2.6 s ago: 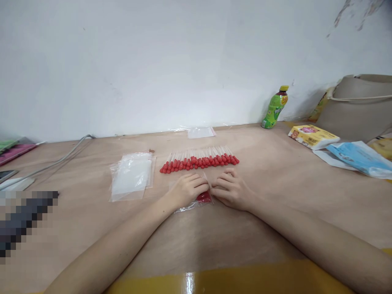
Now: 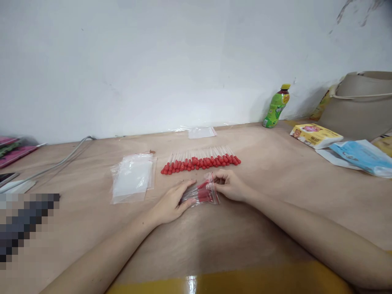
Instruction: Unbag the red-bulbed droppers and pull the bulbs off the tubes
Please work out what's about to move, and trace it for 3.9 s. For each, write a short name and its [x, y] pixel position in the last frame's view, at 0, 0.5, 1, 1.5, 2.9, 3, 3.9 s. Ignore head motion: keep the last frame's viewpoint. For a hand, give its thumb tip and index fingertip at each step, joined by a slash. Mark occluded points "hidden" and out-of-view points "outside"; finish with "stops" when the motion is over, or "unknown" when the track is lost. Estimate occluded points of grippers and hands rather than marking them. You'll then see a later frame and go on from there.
bunch of red-bulbed droppers: [206, 187] [212, 178] [231, 147] [199, 152] hidden hidden hidden
bunch of red-bulbed droppers: hidden hidden hidden hidden [205, 192] [207, 190] [215, 177]
right hand: [207, 186]/[205, 187] [218, 182]/[214, 177] [238, 141]/[237, 142] [198, 153]/[196, 153] [211, 202]/[210, 195] [211, 198]/[211, 194] [216, 178]/[218, 180]

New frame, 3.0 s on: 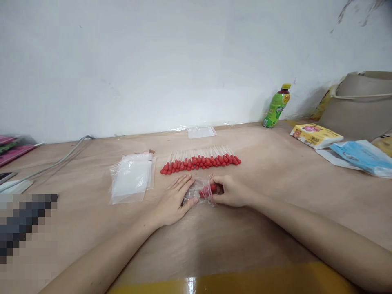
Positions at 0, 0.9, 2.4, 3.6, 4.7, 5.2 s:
clear zip bag: [198, 194] [201, 191] [202, 192] [202, 191] [200, 193] [180, 188]
bunch of red-bulbed droppers: [207, 190] [216, 177] [206, 161] hidden hidden hidden
red-bulbed dropper: hidden [205, 190] [205, 190] [225, 144] hidden hidden
left hand: [197, 199]/[195, 180] [197, 201]/[196, 180] [197, 203]/[195, 181] [197, 203]/[195, 181] [194, 198]/[193, 177] [176, 176]/[171, 180]
right hand: [212, 198]/[211, 194] [217, 178]/[219, 180] [205, 164]/[205, 167] [229, 145]/[231, 144] [215, 204]/[206, 196] [214, 197]/[207, 191]

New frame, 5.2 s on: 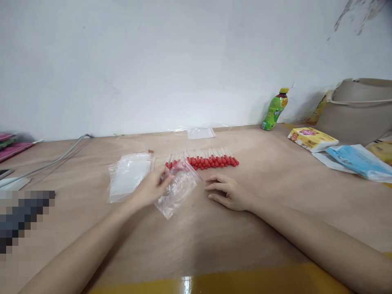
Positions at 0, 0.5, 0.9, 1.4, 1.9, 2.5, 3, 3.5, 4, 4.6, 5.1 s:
clear zip bag: [178, 188] [143, 180] [123, 176] stops
red dropper bulb: hidden hidden hidden [166, 172] [168, 159] [192, 185] [193, 186] [192, 186] hidden hidden hidden
clear dropper tube: hidden hidden hidden hidden [179, 154] [204, 185] [201, 186] [200, 186] [200, 187] stops
right hand: [212, 198]/[204, 192] [212, 194]/[208, 192] [213, 193]/[207, 190] [211, 193]/[204, 185] [211, 193]/[204, 185] [209, 191]/[202, 180] [204, 188]/[200, 186] [201, 189]/[194, 185] [203, 189]/[196, 189] [205, 189]/[200, 188] [210, 191]/[201, 188]

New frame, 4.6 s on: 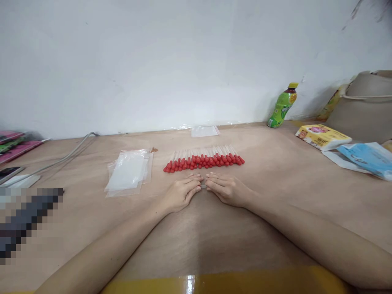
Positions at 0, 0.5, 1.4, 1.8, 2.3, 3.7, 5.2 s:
clear dropper tube: [204, 188] [204, 188] [203, 177] [203, 181] hidden hidden hidden
red dropper bulb: hidden hidden hidden hidden [174, 169] [195, 185] [196, 190]
left hand: [199, 189]/[205, 186] [198, 190]/[202, 188] [179, 177]/[182, 178] [186, 185]/[187, 175] [181, 170]/[179, 166] [199, 192]/[201, 179] [198, 192]/[199, 191]
right hand: [210, 188]/[205, 186] [215, 190]/[205, 186] [205, 183]/[205, 181] [202, 197]/[202, 183] [204, 200]/[200, 189] [208, 186]/[201, 179] [212, 192]/[204, 187]

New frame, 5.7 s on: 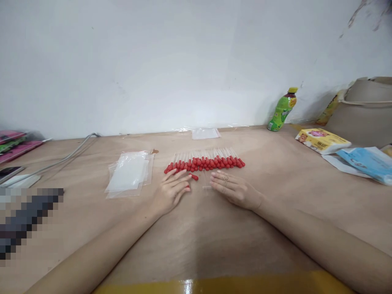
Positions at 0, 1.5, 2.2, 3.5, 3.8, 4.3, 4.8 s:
red dropper bulb: [187, 189] [158, 159] hidden [160, 171] stops
red dropper bulb: hidden hidden [167, 169] [197, 188] [200, 189] [202, 191] [199, 194]
clear dropper tube: hidden hidden [174, 159] [207, 189] [205, 189] [206, 191] [206, 194]
left hand: [190, 190]/[193, 187] [162, 160]/[160, 164] [172, 164]/[167, 169] [201, 192]/[203, 183] [201, 191]/[204, 184] [202, 195]/[205, 190] [200, 196]/[201, 195]
right hand: [221, 190]/[210, 186] [201, 197]/[203, 182] [204, 202]/[201, 192] [211, 190]/[208, 185] [208, 194]/[203, 185] [210, 194]/[205, 190] [213, 196]/[206, 192]

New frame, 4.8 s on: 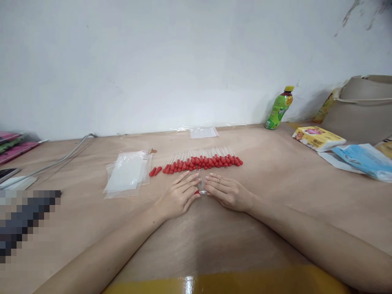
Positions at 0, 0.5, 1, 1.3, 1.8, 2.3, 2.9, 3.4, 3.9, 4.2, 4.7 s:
red dropper bulb: [197, 193] [196, 195] [162, 160] [147, 161] hidden hidden hidden [148, 171] stops
clear dropper tube: [204, 193] [204, 194] [208, 175] [207, 174] [205, 182] [205, 183] [205, 180] [205, 180] hidden hidden hidden
red dropper bulb: hidden hidden hidden hidden hidden [167, 171] [170, 170] [198, 187] [199, 188] [199, 189] [198, 192]
clear dropper tube: hidden hidden hidden hidden hidden [171, 160] [176, 159] [208, 185] [204, 188] [203, 189] [203, 193]
left hand: [198, 194]/[199, 194] [198, 197]/[200, 194] [162, 164]/[165, 160] [151, 162]/[150, 158] [165, 166]/[160, 166] [164, 169]/[160, 171] [173, 171]/[172, 170] [192, 188]/[193, 185] [199, 190]/[203, 186] [199, 191]/[204, 186] [198, 194]/[204, 191]
right hand: [211, 194]/[204, 190] [216, 195]/[204, 192] [216, 178]/[209, 172] [213, 178]/[209, 178] [202, 193]/[202, 180] [205, 190]/[205, 180] [211, 182]/[213, 161] [211, 185]/[210, 184] [207, 192]/[202, 185] [208, 192]/[201, 188] [210, 195]/[202, 191]

